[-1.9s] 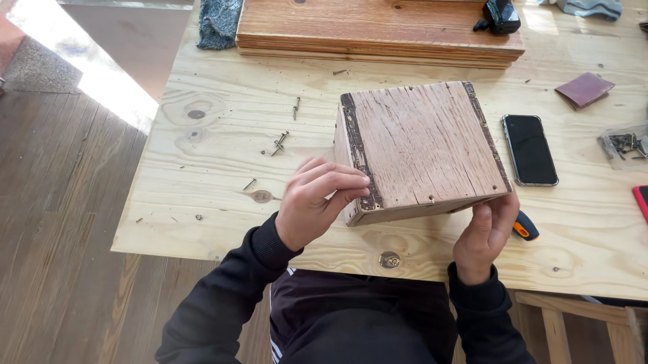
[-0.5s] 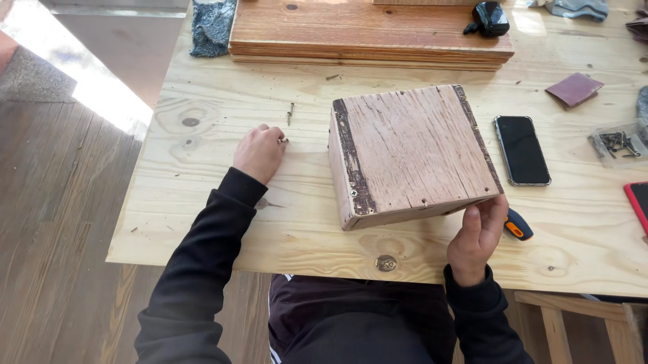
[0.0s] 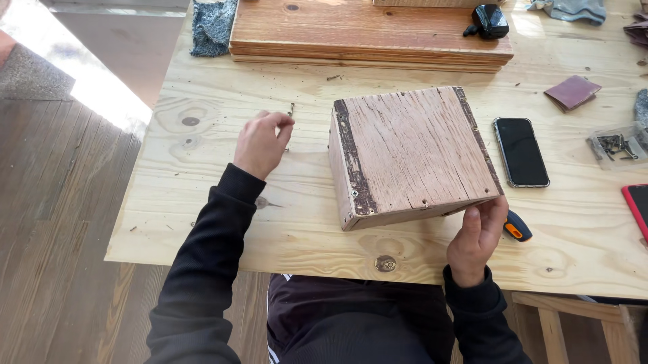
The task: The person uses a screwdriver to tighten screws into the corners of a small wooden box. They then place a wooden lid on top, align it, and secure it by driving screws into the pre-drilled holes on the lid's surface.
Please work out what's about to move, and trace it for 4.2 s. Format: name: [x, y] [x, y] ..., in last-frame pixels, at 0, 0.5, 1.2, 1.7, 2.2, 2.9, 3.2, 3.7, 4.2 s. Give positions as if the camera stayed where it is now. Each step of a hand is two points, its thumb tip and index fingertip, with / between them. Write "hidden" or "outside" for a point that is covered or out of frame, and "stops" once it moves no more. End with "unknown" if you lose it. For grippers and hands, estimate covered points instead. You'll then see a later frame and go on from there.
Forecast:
metal screw: [290, 120] [342, 106] stops
metal screw: hidden hidden hidden [244, 188] [348, 261] [504, 191] [496, 190] [489, 189] [491, 190]
metal screw: [278, 138] [278, 138] [278, 138] [278, 138] [278, 138] [278, 138] [278, 138] [278, 138] [292, 148]
left hand: [289, 127]/[292, 125] [343, 106]/[343, 101] [339, 109]/[341, 99] [241, 187]/[236, 174] [347, 256]/[352, 255] [373, 264]/[380, 267] [305, 212]/[309, 214] [286, 152]/[281, 137] [269, 155]/[283, 147]
right hand: [477, 211]/[491, 184] [477, 211]/[490, 184] [478, 210]/[487, 184] [477, 209]/[487, 185] [454, 264]/[459, 252] [516, 184]/[523, 186] [507, 182]/[511, 182] [502, 189]/[498, 183] [532, 220]/[527, 205]

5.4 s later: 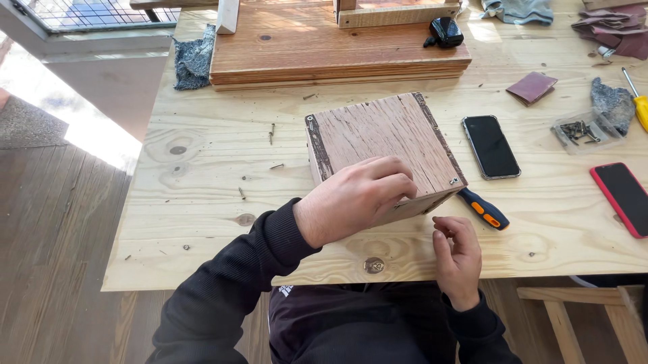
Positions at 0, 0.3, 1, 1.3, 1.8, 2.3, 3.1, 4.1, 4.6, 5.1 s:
metal screw: [242, 193] [242, 193] [243, 176] [248, 197] [302, 225] [382, 267] [474, 158] [451, 146] stops
left hand: [407, 192]/[412, 196] [409, 205]/[406, 203] [251, 185]/[242, 178] [243, 208]/[246, 205] [337, 259]/[341, 237] [378, 274]/[380, 261] [345, 277]/[353, 271] [278, 184]/[282, 181] [278, 168]/[277, 166] [278, 167]/[275, 168]
right hand: [441, 231]/[435, 221] [438, 232]/[433, 223] [434, 228]/[428, 222] [436, 229]/[428, 223] [375, 272]/[382, 256] [380, 286]/[379, 284] [486, 156]/[485, 153] [466, 145]/[456, 138] [468, 142]/[455, 141] [456, 145]/[452, 140]

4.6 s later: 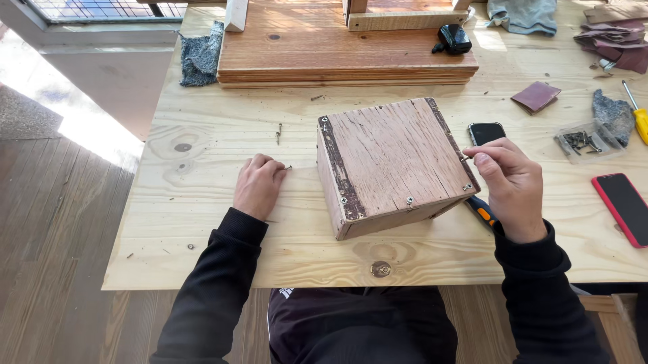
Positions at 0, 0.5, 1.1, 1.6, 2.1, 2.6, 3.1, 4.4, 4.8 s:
metal screw: [287, 168] [287, 171] [281, 166] [431, 264] [444, 185] [452, 133] stops
metal screw: [278, 138] [278, 138] [278, 138] [278, 138] [278, 138] [278, 138] [278, 138] hidden [464, 239]
left hand: [284, 171]/[282, 169] [284, 170]/[280, 171] [273, 167]/[274, 170] [419, 263]/[416, 257] [414, 276]/[410, 262] [321, 252]/[322, 250] [305, 238]/[306, 235] [419, 185]/[415, 166] [466, 246]/[451, 234]
right hand: [480, 153]/[467, 151] [467, 155]/[463, 150] [494, 146]/[480, 141] [442, 283]/[447, 263] [483, 208]/[508, 187] [454, 126]/[461, 121] [466, 124]/[457, 130] [489, 208]/[498, 181] [466, 243]/[472, 241]

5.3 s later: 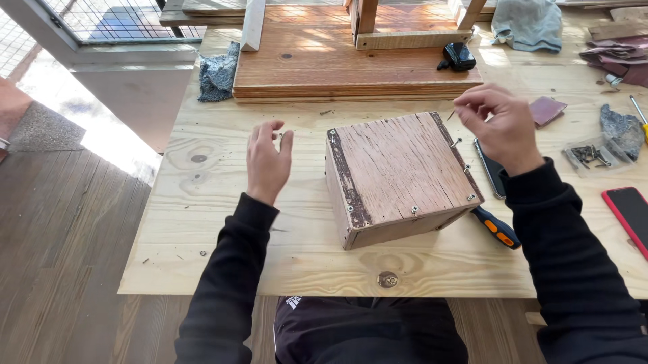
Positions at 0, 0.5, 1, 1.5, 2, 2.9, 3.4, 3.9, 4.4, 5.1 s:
metal screw: [286, 140] [285, 139] [311, 134] [346, 127] [395, 117] [392, 121] stops
left hand: [289, 133]/[282, 124] [282, 142]/[281, 145] [288, 143]/[292, 142] [280, 135]/[277, 134] [400, 108]/[398, 102] [397, 113]/[393, 113] [475, 130]/[467, 124] [489, 145]/[480, 147] [435, 175]/[433, 174] [422, 182]/[428, 181]
right hand: [457, 107]/[454, 105] [446, 118]/[444, 114] [467, 123]/[461, 120] [463, 147]/[457, 144] [463, 153]/[456, 151] [458, 157]/[452, 155] [456, 158]/[450, 156] [454, 157]/[451, 159] [456, 157]/[452, 155] [486, 230]/[499, 211]

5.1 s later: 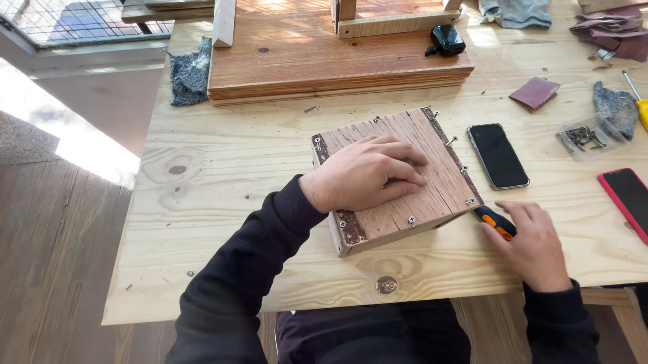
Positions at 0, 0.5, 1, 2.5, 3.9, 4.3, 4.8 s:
black and orange screwdriver: [492, 219] [562, 190] [547, 135] [344, 151] [488, 154] [499, 138] [497, 130]
right hand: [485, 226]/[498, 205] [616, 196]/[605, 187] outside/[596, 13] [374, 113]/[361, 41] [539, 60]/[529, 66] [553, 49]/[562, 8] [566, 29]/[536, 69]

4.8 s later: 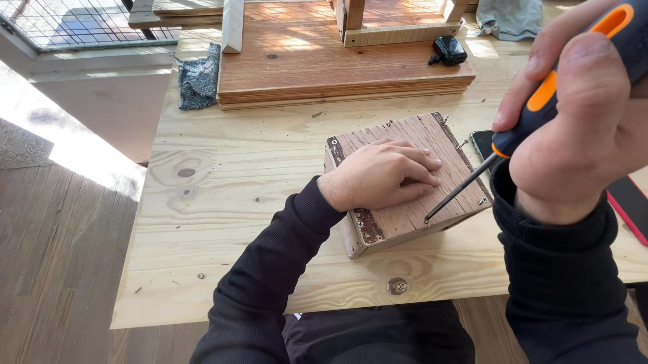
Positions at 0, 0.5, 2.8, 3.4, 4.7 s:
black and orange screwdriver: [521, 128] [537, 126] [543, 135] [530, 144] [540, 164]
right hand: [589, 36]/[557, 73] [624, 26]/[571, 75] [640, 114]/[641, 138] [628, 62]/[554, 49] [565, 96]/[647, 81]

